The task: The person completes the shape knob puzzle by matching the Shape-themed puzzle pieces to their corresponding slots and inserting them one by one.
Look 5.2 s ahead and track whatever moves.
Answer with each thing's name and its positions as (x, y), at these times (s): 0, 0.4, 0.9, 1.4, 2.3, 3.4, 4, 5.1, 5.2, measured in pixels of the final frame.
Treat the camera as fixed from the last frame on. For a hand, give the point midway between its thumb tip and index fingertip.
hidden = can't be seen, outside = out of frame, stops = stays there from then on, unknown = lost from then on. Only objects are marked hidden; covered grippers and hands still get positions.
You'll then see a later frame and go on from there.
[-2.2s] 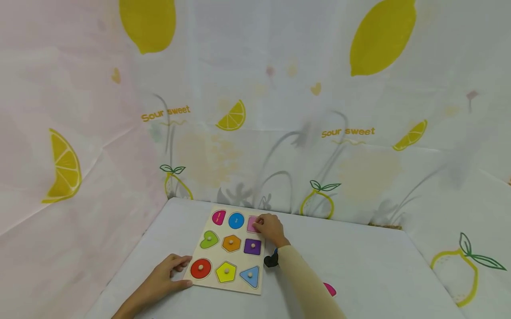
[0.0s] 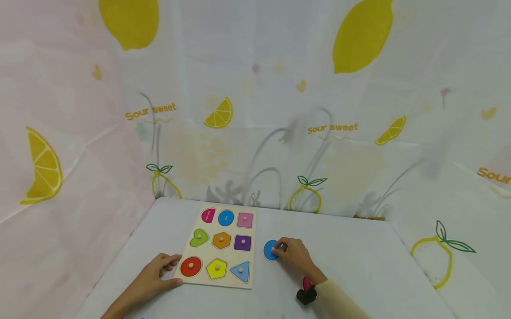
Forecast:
blue oval puzzle piece: (272, 250) (272, 249) (272, 249) (272, 247) (267, 241) (249, 230) (242, 228) (230, 228) (229, 227)
right hand: (269, 251) (269, 252) (269, 250) (269, 248) (264, 242) (246, 231) (238, 229) (226, 229) (225, 229)

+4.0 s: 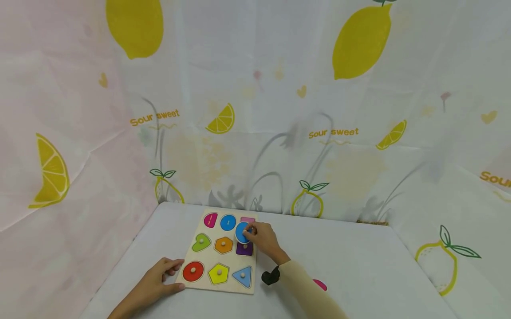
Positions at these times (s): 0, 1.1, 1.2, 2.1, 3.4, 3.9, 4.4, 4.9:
blue oval puzzle piece: (244, 233) (232, 232) (231, 232) (223, 227) (228, 222) stops
right hand: (240, 233) (228, 233) (227, 233) (218, 228) (224, 223) stops

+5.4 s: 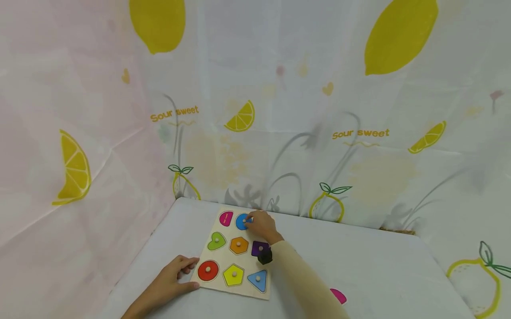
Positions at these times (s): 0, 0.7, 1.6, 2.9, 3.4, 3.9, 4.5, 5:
magenta semicircle puzzle piece: (338, 296) (338, 296) (333, 300) (333, 299) (324, 291) (320, 287) (313, 280) (306, 274)
right hand: (241, 223) (280, 253) (318, 293) (328, 298) (318, 289) (314, 285) (307, 279) (299, 273)

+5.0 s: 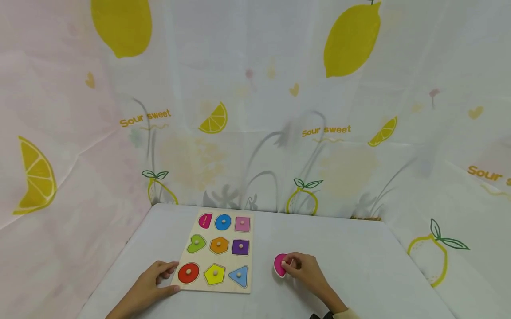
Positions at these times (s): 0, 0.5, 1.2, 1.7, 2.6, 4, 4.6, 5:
magenta semicircle puzzle piece: (283, 264) (274, 258) (263, 251) (258, 247) (244, 241) (221, 237) (212, 235) (207, 235)
right hand: (278, 265) (271, 259) (260, 251) (254, 248) (239, 242) (216, 238) (206, 236) (201, 236)

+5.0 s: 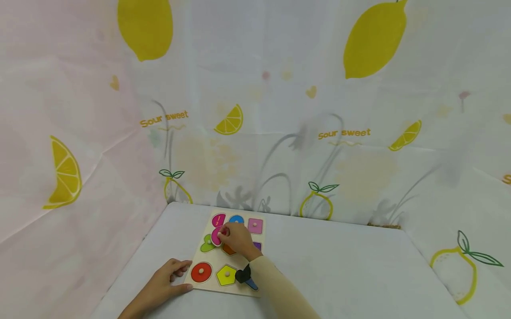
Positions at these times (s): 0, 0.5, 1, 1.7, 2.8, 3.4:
magenta semicircle puzzle piece: (220, 236) (217, 233) (219, 228) (219, 222) stops
right hand: (214, 236) (212, 233) (214, 228) (214, 223) stops

